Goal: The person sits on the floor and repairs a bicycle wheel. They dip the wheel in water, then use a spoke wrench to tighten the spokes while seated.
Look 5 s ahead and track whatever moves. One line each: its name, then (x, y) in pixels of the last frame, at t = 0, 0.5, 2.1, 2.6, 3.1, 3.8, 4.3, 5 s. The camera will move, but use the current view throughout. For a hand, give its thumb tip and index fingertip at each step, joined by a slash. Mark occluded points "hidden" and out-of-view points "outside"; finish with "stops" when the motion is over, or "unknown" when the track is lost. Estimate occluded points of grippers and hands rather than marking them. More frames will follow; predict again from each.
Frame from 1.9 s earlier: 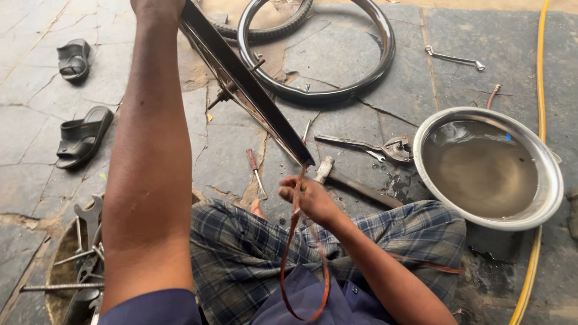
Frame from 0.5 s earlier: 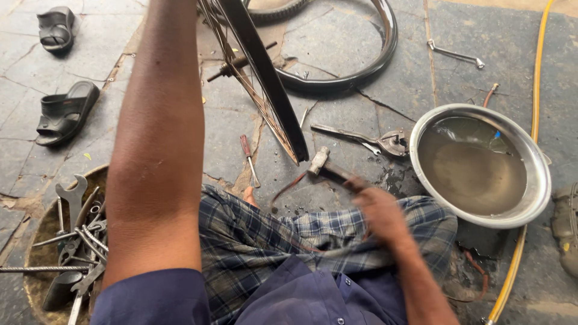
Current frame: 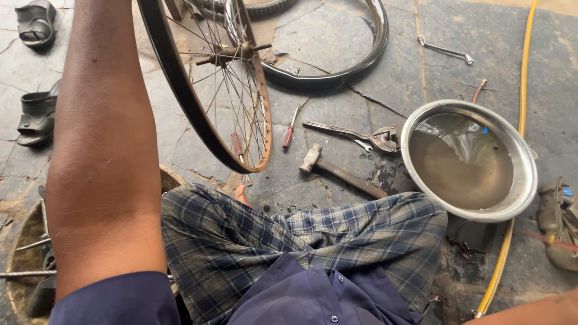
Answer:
spoked bicycle wheel: hidden (242, 73) (346, 60) hidden hidden (550, 69) (520, 72) (528, 71)
red rim tape strip: (336, 168) (385, 149) (325, 51) stops

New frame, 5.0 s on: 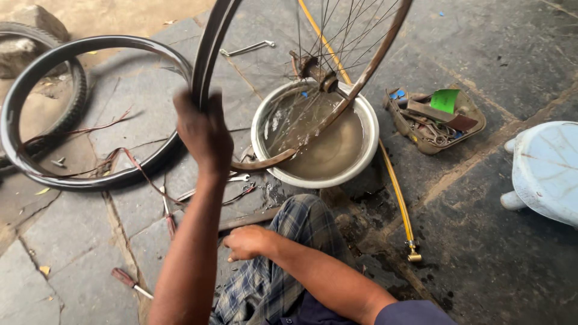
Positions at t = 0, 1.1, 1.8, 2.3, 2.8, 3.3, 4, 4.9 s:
spoked bicycle wheel: (316, 72) (316, 68) (321, 78) (323, 86) (316, 72) (321, 69) (316, 75) (102, 143)
left hand: (215, 98)/(201, 102) (226, 132)/(211, 127) (237, 153)/(224, 144) (231, 116)/(219, 122) (224, 100)/(207, 92) (230, 75)/(218, 85) (237, 74)/(224, 88) (49, 225)/(49, 237)
right hand: (231, 263)/(232, 250) (229, 262)/(230, 247) (232, 265)/(230, 249) (232, 270)/(234, 255) (238, 262)/(238, 248) (239, 259)/(242, 246) (240, 256)/(240, 242) (249, 253)/(248, 239)

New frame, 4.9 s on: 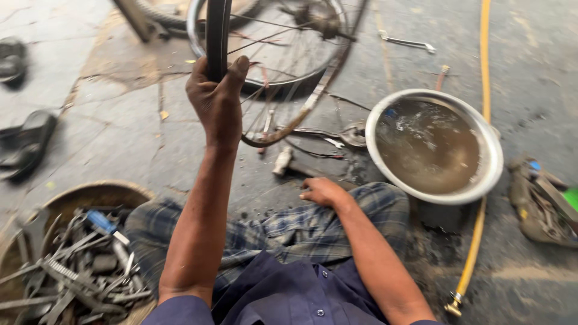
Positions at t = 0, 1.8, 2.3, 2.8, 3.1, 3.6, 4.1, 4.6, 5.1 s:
spoked bicycle wheel: (312, 20) hidden (280, 148) (242, 125) (226, 116) (210, 119) (199, 129) (195, 129) (199, 121)

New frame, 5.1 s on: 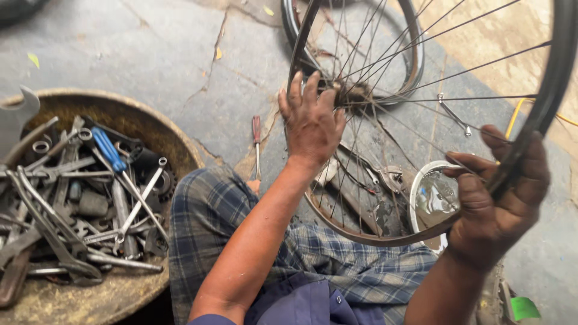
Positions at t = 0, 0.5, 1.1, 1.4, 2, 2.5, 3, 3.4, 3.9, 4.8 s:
spoked bicycle wheel: (354, 94) (378, 94) (384, 94) (377, 93) (395, 92) (422, 82) (358, 94) (358, 89) (361, 92) (374, 91)
small dark ring: hidden hidden (316, 95) (300, 100) (245, 81) (247, 18) outside stops
left hand: (338, 115)/(332, 96) (335, 105)/(335, 102) (313, 104)/(314, 103) (302, 108)/(302, 106) (238, 90)/(233, 83) outside (296, 81)/(295, 90) (314, 89)/(314, 82) (315, 94)/(324, 80) (330, 103)/(333, 100)
right hand: (462, 175)/(529, 142) (454, 178)/(515, 145) (458, 179)/(523, 146) (463, 163)/(513, 123) (467, 151)/(526, 108) (454, 145)/(519, 104) (459, 158)/(514, 118) (457, 162)/(511, 130) (446, 185)/(502, 163) (441, 186)/(499, 159)

